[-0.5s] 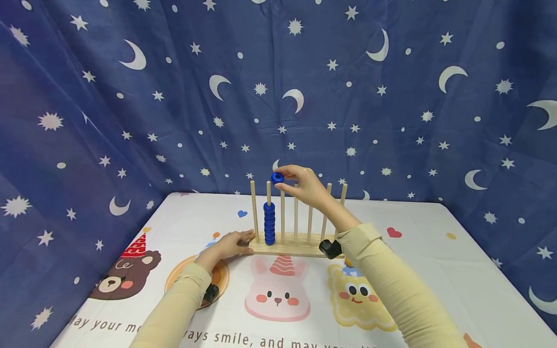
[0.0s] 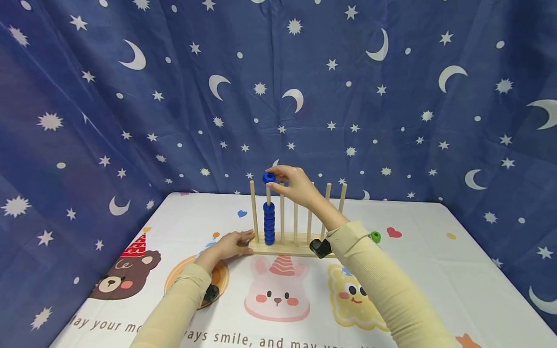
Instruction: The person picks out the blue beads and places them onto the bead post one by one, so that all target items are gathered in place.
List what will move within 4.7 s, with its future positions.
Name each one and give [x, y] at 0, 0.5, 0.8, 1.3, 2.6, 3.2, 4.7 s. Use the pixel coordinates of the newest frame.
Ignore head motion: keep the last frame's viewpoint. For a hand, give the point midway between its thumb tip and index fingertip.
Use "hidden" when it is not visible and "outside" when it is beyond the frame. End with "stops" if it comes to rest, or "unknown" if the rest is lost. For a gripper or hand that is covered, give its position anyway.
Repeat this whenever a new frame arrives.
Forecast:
blue bead: [269, 178] [269, 179] [270, 180] [269, 200] stops
left hand: [254, 243] [253, 243] [254, 243] [254, 243] [254, 243] [255, 243] [234, 210]
right hand: [266, 179] [266, 180] [266, 182] [265, 183] [265, 182] [272, 182] [338, 200]

